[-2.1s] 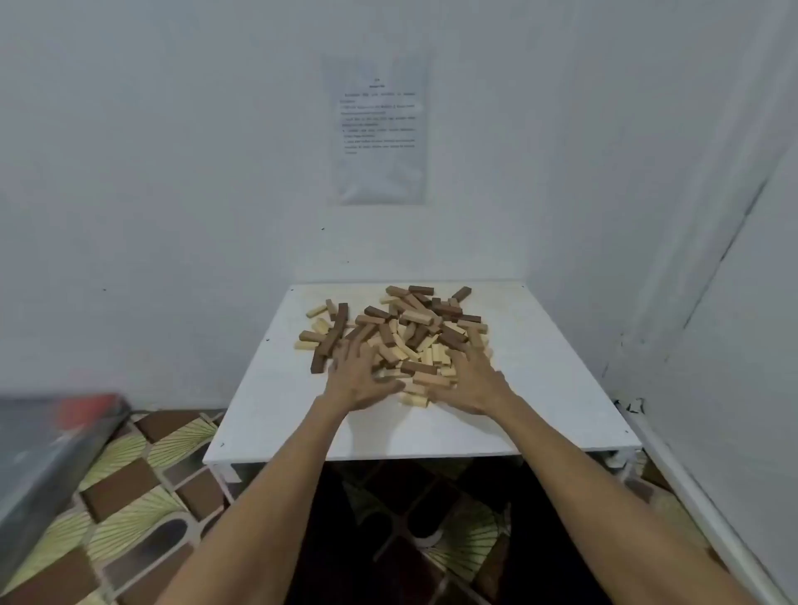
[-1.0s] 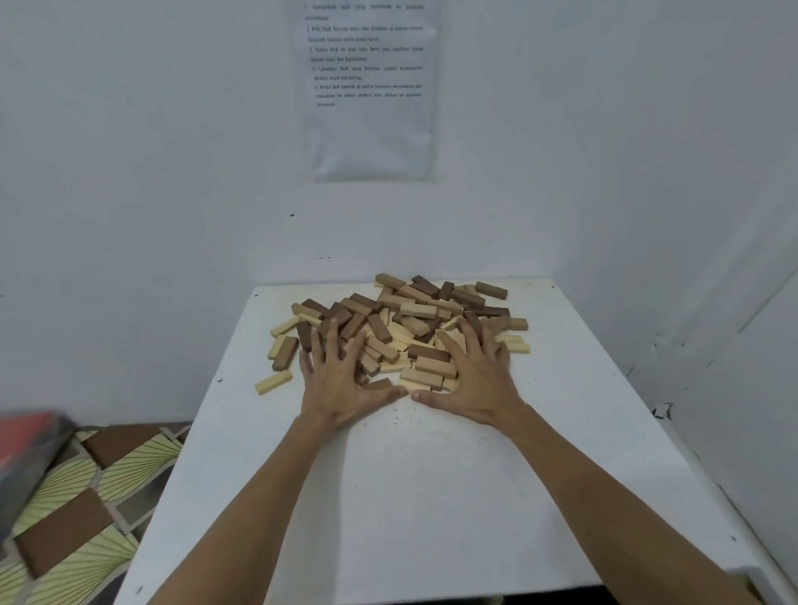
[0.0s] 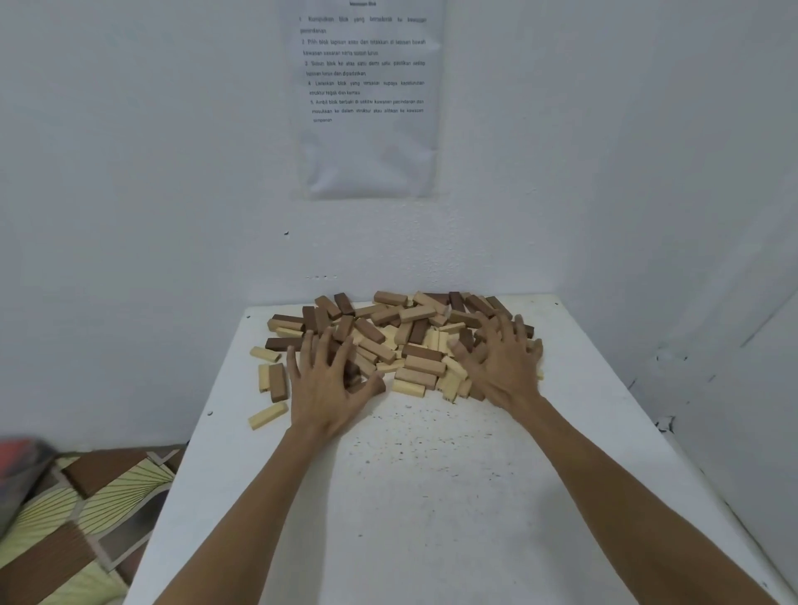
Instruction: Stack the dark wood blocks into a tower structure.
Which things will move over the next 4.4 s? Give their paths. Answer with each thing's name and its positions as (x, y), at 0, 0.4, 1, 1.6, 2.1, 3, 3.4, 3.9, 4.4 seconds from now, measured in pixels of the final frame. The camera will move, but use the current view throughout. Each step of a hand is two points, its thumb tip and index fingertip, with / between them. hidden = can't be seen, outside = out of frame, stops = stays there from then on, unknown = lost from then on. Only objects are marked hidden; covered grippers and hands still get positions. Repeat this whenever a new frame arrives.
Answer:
pile of wooden blocks: (397, 337) (396, 339) (375, 346) (370, 346) (364, 346) (358, 345) stops
set of three tan wooden blocks: hidden hidden hidden hidden hidden (386, 395) (393, 394) (389, 397) (439, 442)
left hand: (380, 371)/(352, 341) (363, 370)/(327, 344) (361, 364)/(320, 334) (337, 368)/(315, 345) (344, 369)/(303, 346) (363, 395)/(357, 377) (380, 411)/(383, 395) (384, 417)/(381, 390) (445, 463)/(433, 438)
right hand: (454, 340)/(477, 313) (480, 330)/(510, 308) (434, 326)/(443, 300) (437, 333)/(451, 311) (403, 362)/(431, 327) (413, 383)/(408, 373) (436, 388)/(430, 364) (438, 394)/(438, 365) (474, 477)/(479, 446)

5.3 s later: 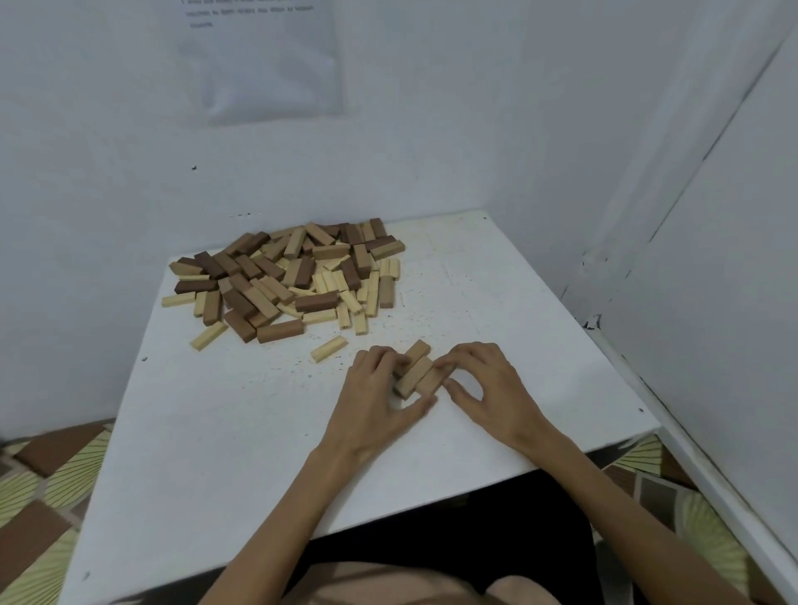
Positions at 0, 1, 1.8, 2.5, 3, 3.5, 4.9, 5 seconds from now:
set of three tan wooden blocks: (418, 373) (432, 371) (433, 369) (432, 370) (432, 370) (432, 370) (503, 314) (513, 308)
left hand: (435, 399)/(410, 367) (424, 394)/(420, 333) (420, 392)/(423, 348) (420, 391)/(426, 353) (419, 392)/(421, 358) (417, 392)/(419, 363) (485, 335)/(487, 311) (493, 329)/(496, 304)
right hand: (447, 383)/(438, 366) (435, 395)/(438, 348) (435, 396)/(441, 352) (435, 398)/(443, 355) (437, 398)/(444, 353) (437, 398)/(445, 356) (516, 343)/(514, 315) (525, 337)/(521, 309)

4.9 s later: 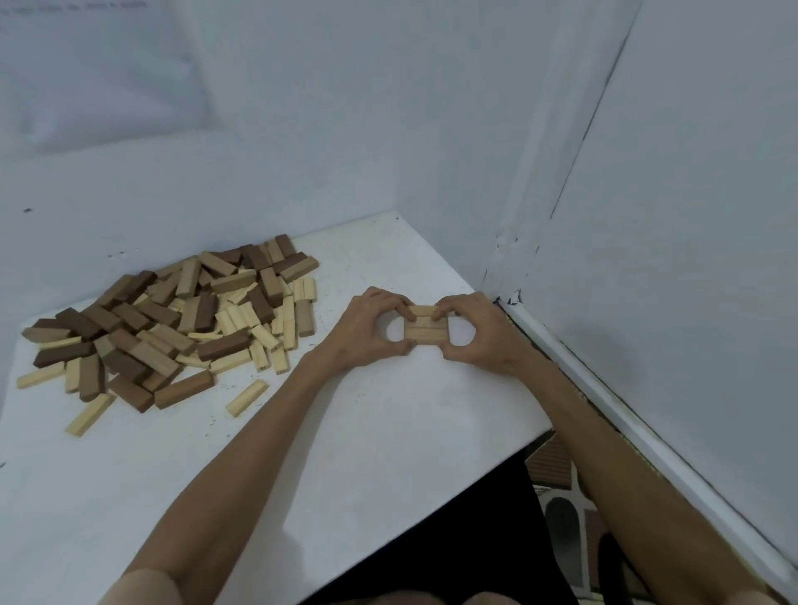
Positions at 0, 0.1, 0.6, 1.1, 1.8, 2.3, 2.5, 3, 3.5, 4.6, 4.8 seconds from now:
set of one dark and two tan blocks: hidden hidden hidden hidden hidden hidden hidden (262, 278) (270, 284) (342, 397) (343, 397)
left hand: (414, 346)/(412, 321) (421, 337)/(419, 312) (424, 334)/(420, 289) (424, 334)/(419, 291) (356, 310)/(349, 288) (268, 315)/(261, 291) (266, 317)/(253, 290) (271, 296)/(263, 269) (289, 278)/(259, 270) (326, 409)/(328, 385) (325, 403)/(332, 382)
right hand: (445, 348)/(438, 321) (452, 340)/(444, 313) (452, 333)/(448, 297) (452, 334)/(451, 287) (397, 312)/(400, 288) (314, 335)/(305, 299) (307, 334)/(299, 303) (315, 335)/(307, 306) (306, 335)/(312, 314) (381, 421)/(365, 409) (377, 420)/(362, 408)

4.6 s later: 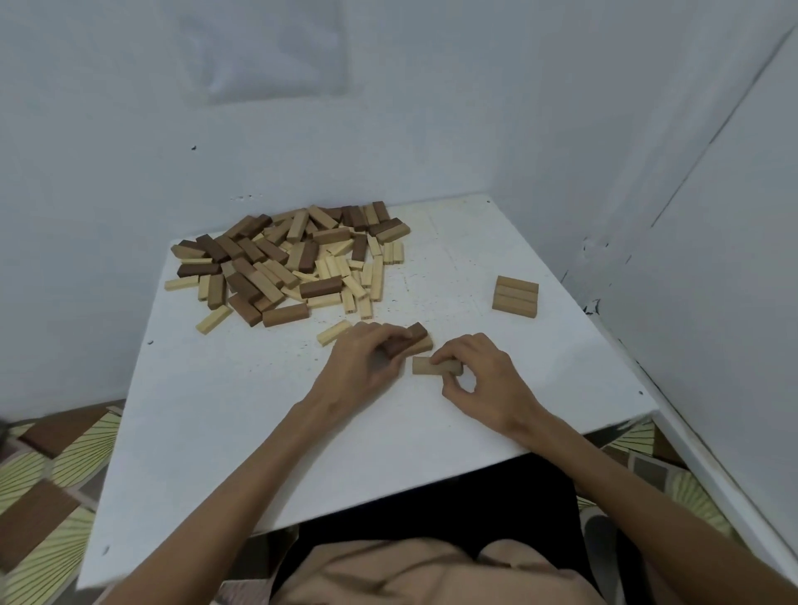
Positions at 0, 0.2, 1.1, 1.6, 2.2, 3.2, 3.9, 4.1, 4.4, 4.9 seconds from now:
set of one dark and two tan blocks: (418, 348) (419, 348) (412, 347) (411, 348) (410, 346) (498, 296) (523, 283) stops
left hand: (402, 355)/(408, 335) (403, 350)/(412, 333) (412, 370)/(401, 323) (391, 372)/(390, 317) (402, 368)/(400, 310) (487, 320)/(481, 275) (512, 306)/(513, 260) stops
right hand: (449, 377)/(437, 363) (446, 376)/(434, 362) (422, 366)/(425, 316) (438, 361)/(429, 315) (417, 370)/(420, 322) (500, 324)/(511, 270) (522, 310)/(534, 265) stops

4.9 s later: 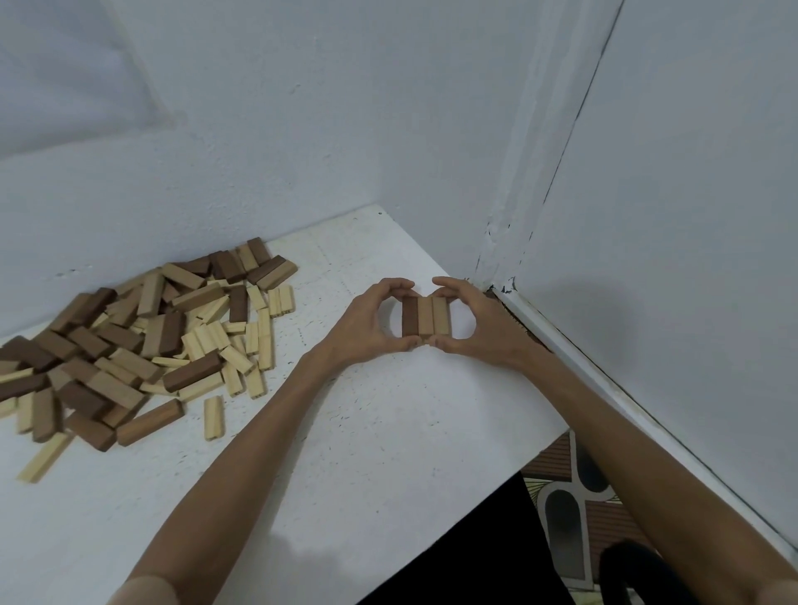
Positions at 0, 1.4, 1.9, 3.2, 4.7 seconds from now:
set of two dark blocks and one tan block: hidden hidden hidden (267, 275) (319, 414)
left hand: (422, 342)/(412, 287) (419, 345)/(410, 286) (417, 351)/(398, 273) (243, 299)/(237, 305) (282, 421)/(281, 408)
right hand: (430, 342)/(435, 283) (429, 344)/(433, 284) (422, 331)/(425, 286) (299, 279)/(269, 274) (338, 438)/(325, 407)

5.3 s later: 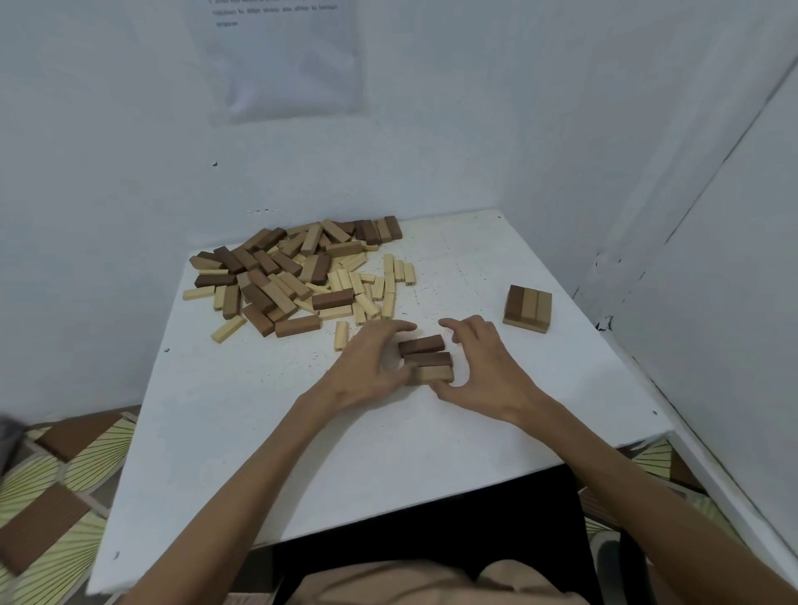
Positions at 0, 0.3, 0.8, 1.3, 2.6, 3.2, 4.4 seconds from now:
set of two dark blocks and one tan block: (426, 359) (426, 359) (424, 357) (424, 357) (470, 316) (528, 295) (531, 299)
left hand: (413, 364)/(414, 328) (421, 382)/(412, 334) (419, 383)/(410, 346) (420, 384)/(412, 338) (457, 336)/(454, 310) (509, 311)/(513, 286) (510, 313)/(518, 284)
right hand: (432, 381)/(441, 322) (432, 379)/(432, 329) (430, 379)/(428, 333) (431, 381)/(429, 334) (489, 342)/(480, 310) (542, 320)/(537, 288) (544, 323)/(544, 287)

